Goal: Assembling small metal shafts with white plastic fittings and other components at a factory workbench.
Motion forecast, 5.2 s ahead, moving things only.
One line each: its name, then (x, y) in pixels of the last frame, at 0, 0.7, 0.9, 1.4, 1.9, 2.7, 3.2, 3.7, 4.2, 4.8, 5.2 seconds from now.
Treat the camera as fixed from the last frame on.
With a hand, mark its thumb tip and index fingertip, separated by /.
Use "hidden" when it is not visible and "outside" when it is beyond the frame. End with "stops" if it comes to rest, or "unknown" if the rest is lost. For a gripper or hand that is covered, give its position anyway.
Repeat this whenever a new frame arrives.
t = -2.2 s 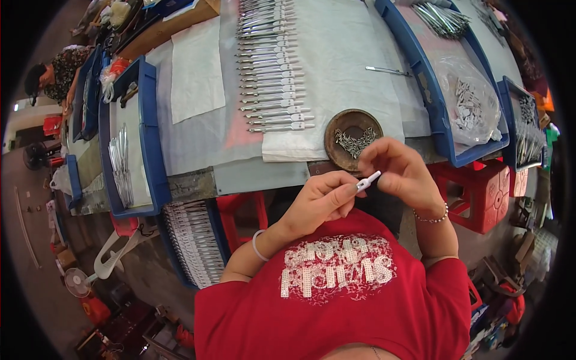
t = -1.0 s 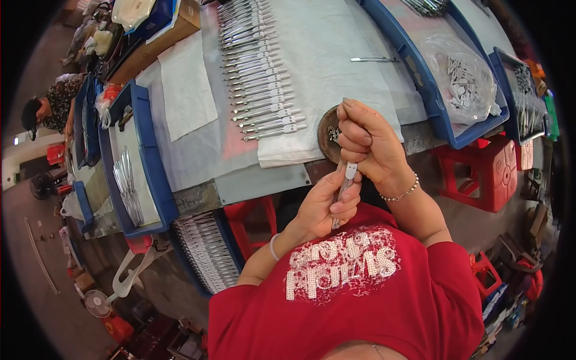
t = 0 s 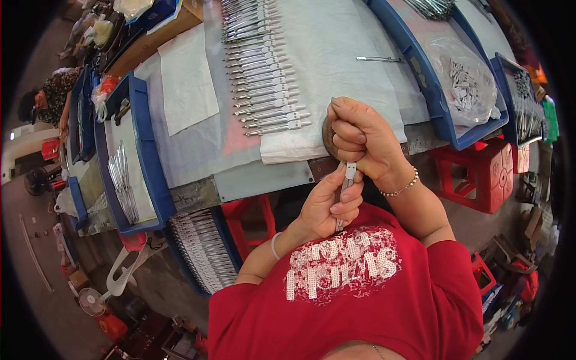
metal shaft assembly with white plastic fitting: (346, 190) (268, 159) (254, 161) (221, 156) (239, 135) (189, 157) (200, 155) (250, 168) (205, 165) (211, 111) (214, 96)
tiny metal screw: hidden hidden hidden hidden (353, 126) (334, 167) (345, 174) hidden hidden hidden hidden
left hand: (338, 164)/(355, 179) (306, 155)/(328, 165) (302, 155)/(324, 166) (305, 155)/(327, 167) (311, 151)/(333, 163) (325, 164)/(336, 173) (336, 170)/(354, 168) (339, 166)/(358, 167) (318, 157)/(342, 167) (318, 151)/(338, 163) (326, 154)/(338, 166)
right hand: (340, 102)/(336, 117) (366, 127)/(362, 122) (358, 132)/(355, 126) (355, 131)/(356, 129) (368, 131)/(363, 123) (339, 171)/(346, 166) (343, 174)/(340, 167) (351, 156)/(348, 152) (364, 125)/(366, 121) (346, 156)/(350, 154) (344, 156)/(343, 150)

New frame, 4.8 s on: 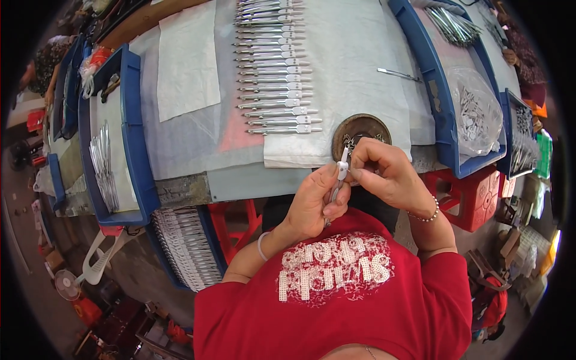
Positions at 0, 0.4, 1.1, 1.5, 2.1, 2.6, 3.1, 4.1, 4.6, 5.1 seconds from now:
metal shaft assembly with white plastic fitting: (337, 186) (342, 181) (356, 229) (339, 230) (248, 260) (237, 39) (240, 15) (262, 31) (262, 31) hidden
left hand: (328, 163)/(348, 178) (336, 168)/(346, 180) (348, 184)/(363, 199) (336, 182)/(355, 194) (314, 184)/(328, 189) (206, 168)/(205, 143) outside unknown
right hand: (358, 174)/(362, 171) (355, 172)/(355, 166) (376, 122)/(368, 141) (359, 127)/(348, 133) (326, 222)/(319, 213) (290, 35)/(283, 28) (286, 30)/(280, 23) (328, 214)/(326, 202) (327, 228)/(327, 218) (294, 227)/(287, 217)

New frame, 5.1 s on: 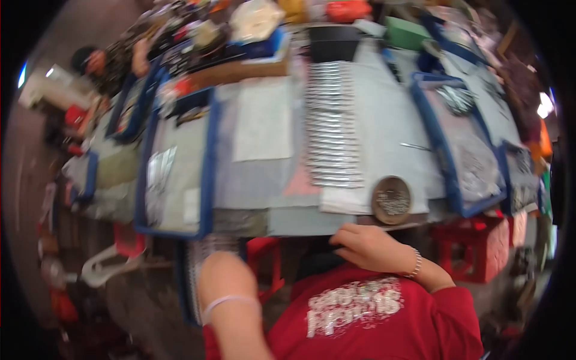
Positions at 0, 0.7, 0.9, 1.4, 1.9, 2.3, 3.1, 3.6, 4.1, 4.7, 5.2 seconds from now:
right hand: (344, 252)/(340, 243) (329, 255)/(323, 246) (327, 253)/(321, 245) (332, 252)/(327, 243) stops

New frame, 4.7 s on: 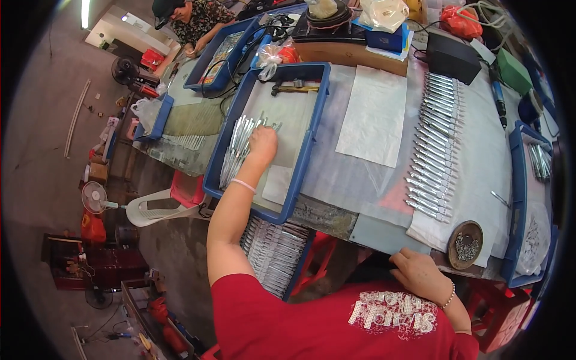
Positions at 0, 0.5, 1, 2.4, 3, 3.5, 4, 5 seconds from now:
bunch of metal shafts: (270, 131) (264, 131) (263, 133) (350, 179) stops
slim metal shaft: hidden hidden hidden (271, 152) (270, 142) (448, 256) (452, 274) (454, 277)
left hand: (270, 137)/(266, 133) (264, 136)/(260, 129) (259, 125)/(255, 122) (267, 153)/(268, 149) (268, 149)/(271, 141) (438, 263)/(441, 257) (451, 275)/(450, 273) (455, 273)/(458, 274)
right hand: (395, 274)/(397, 264) (399, 278)/(400, 266) (400, 278)/(401, 268) (400, 285)/(401, 274) (398, 284)/(397, 274) (465, 252)/(461, 249) (461, 260)/(459, 261) (460, 261)/(460, 262)

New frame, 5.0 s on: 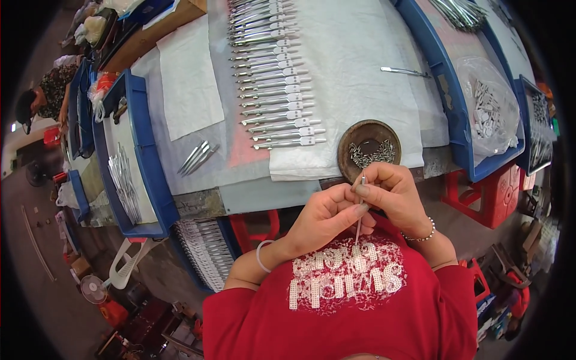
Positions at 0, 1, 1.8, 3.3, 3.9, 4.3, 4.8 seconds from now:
slim metal shaft: (361, 212) (360, 200) (295, 207) (350, 214) (342, 229) (348, 210) (353, 212)
flat metal shaft: (404, 71) (404, 71) (400, 70) (357, 209) (345, 226) (352, 207) (357, 209)
left hand: (360, 208)/(368, 204) (356, 193)/(367, 192) (304, 199)/(299, 196) (344, 224)/(345, 215) (349, 221)/(347, 216) (355, 191)/(354, 191) (363, 191)/(359, 192)
right hand: (359, 189)/(361, 190) (356, 173)/(356, 175) (404, 74)/(400, 62) (352, 221)/(355, 211) (350, 202)/(353, 207) (353, 169)/(361, 179) (359, 166)/(366, 178)

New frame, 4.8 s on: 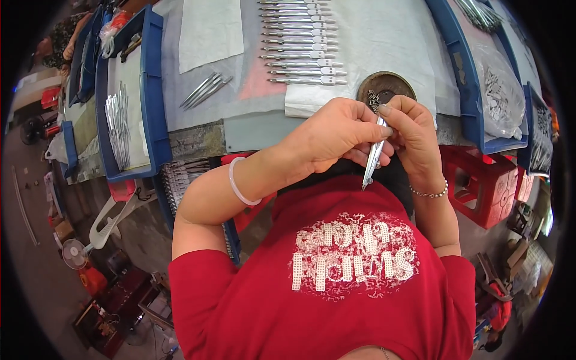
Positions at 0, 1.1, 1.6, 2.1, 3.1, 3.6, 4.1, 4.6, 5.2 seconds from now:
slim metal shaft: (374, 153) (396, 156) (386, 160) (412, 154) (381, 168) (381, 172) (377, 170) (372, 174) (366, 171)
flat metal shaft: (376, 153) (414, 158) (404, 162) (428, 153) (390, 167) (387, 169) (384, 167) (380, 172) (370, 169)
white plastic fitting: hidden hidden hidden (443, 154) (409, 165) (397, 158) (391, 153) (387, 152) (378, 145)
left hand: (388, 127)/(382, 131) (398, 137)/(402, 157) (387, 139)/(395, 160) (412, 164)/(418, 143) (396, 177)/(397, 160) (386, 155)/(396, 172) (377, 142)/(392, 164) (371, 144)/(388, 161) (363, 136)/(382, 154)
right hand: (384, 106)/(390, 119) (491, 105)/(489, 106) (489, 107)/(491, 104) (446, 162)/(451, 149) (413, 175)/(411, 154) (424, 96)/(416, 106) (407, 79)/(398, 92) (400, 77)/(389, 86) (378, 70)/(368, 80)

